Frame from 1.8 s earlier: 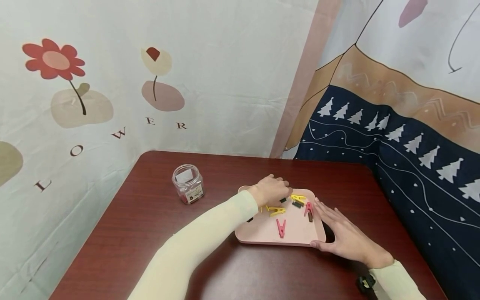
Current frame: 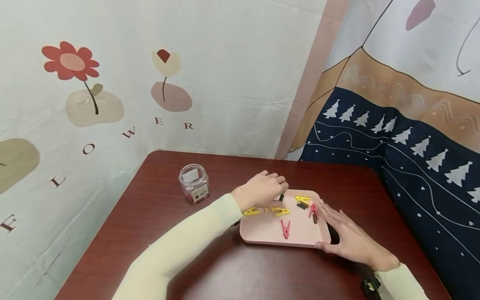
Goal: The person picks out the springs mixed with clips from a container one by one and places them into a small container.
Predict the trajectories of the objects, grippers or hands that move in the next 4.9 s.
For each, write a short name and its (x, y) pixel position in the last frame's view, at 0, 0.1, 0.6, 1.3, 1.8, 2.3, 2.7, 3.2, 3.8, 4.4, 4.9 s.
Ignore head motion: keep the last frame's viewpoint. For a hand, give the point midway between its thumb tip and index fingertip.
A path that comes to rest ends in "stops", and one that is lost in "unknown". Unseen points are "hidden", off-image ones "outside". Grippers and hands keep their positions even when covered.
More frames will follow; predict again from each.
dark green spring: (282, 197) (279, 196) (264, 190) (236, 181) (221, 175) (205, 172) (194, 172) (190, 173) hidden hidden hidden
left hand: (276, 201) (273, 199) (257, 193) (230, 183) (214, 177) (198, 174) (185, 173) (182, 175) (183, 173) (183, 172) (189, 171)

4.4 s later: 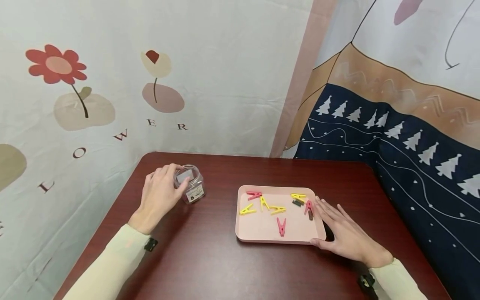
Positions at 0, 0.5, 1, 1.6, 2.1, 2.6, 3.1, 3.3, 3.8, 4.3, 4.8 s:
left hand: (176, 174) (182, 172) (213, 175) (250, 182) (273, 189) (289, 198) (292, 205) (293, 205) (292, 209) (292, 208) (287, 203)

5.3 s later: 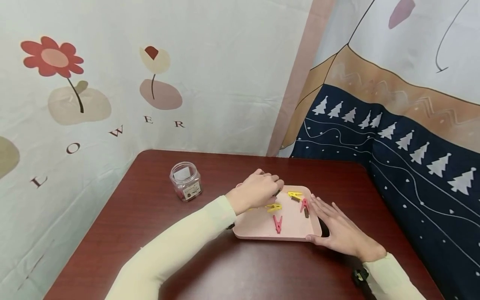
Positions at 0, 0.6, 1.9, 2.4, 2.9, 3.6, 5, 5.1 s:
dark green spring: hidden (255, 186) (195, 169) (186, 169) hidden hidden hidden hidden
left hand: (271, 195) (249, 189) (188, 171) (178, 170) (178, 171) (180, 170) (228, 181) (235, 183)

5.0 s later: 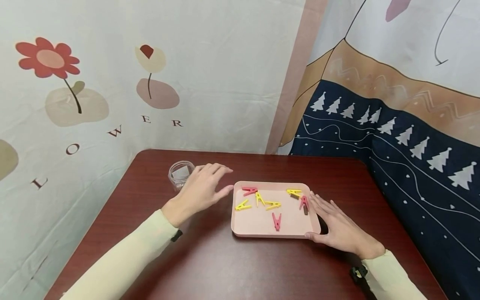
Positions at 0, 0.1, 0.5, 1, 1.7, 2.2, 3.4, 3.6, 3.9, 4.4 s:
brown spring: (295, 197) (295, 197) (295, 197) (295, 197) (295, 197) (293, 199) (290, 193) (284, 189) (277, 192) (257, 181)
left hand: (226, 180) (233, 181) (256, 187) (273, 193) (288, 201) (288, 202) (281, 200) (276, 200) (272, 199) (252, 183)

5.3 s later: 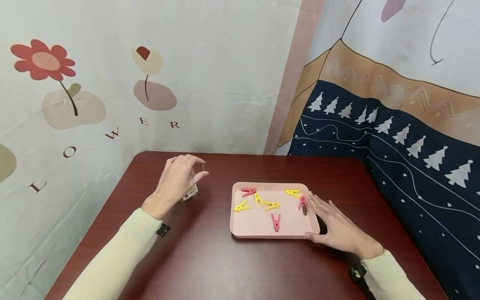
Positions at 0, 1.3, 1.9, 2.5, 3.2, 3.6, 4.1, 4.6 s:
left hand: (199, 168) (175, 171) (179, 169) (221, 179) (272, 194) (288, 198) (296, 209) (297, 213)

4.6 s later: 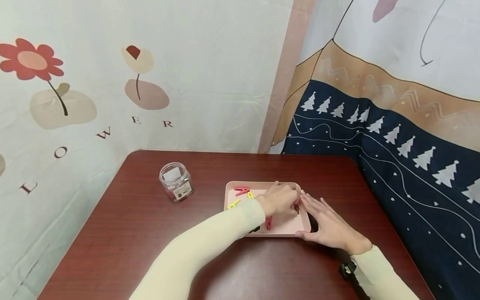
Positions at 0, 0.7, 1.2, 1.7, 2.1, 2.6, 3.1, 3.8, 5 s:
brown spring: (296, 208) (295, 208) (291, 205) (283, 202) (272, 201) (258, 200) (237, 194) (196, 178) hidden
left hand: (289, 212) (289, 211) (285, 210) (277, 205) (264, 204) (249, 202) (227, 196) (187, 180) (161, 173)

